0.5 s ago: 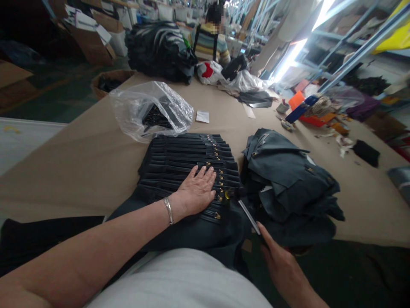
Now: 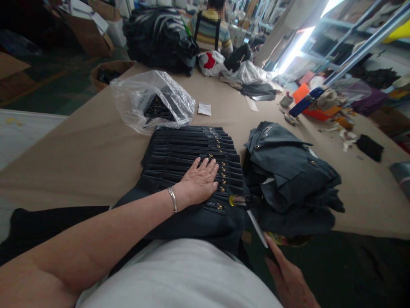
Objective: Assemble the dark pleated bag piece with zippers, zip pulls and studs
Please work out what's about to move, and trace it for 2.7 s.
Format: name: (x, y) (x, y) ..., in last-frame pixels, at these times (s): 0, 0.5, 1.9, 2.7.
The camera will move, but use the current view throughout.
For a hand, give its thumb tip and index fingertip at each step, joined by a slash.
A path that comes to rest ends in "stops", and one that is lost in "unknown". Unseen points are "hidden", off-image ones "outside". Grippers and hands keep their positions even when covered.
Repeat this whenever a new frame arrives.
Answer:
small hammer with yellow tip and black grip: (257, 227) (262, 171) (254, 171) (254, 171)
left hand: (217, 182)/(218, 166) (224, 172)/(225, 175) (228, 201)/(229, 204) (216, 204)/(215, 207)
right hand: (267, 257)/(263, 233) (261, 195)/(263, 180) (253, 190)/(255, 175) (253, 191)/(255, 175)

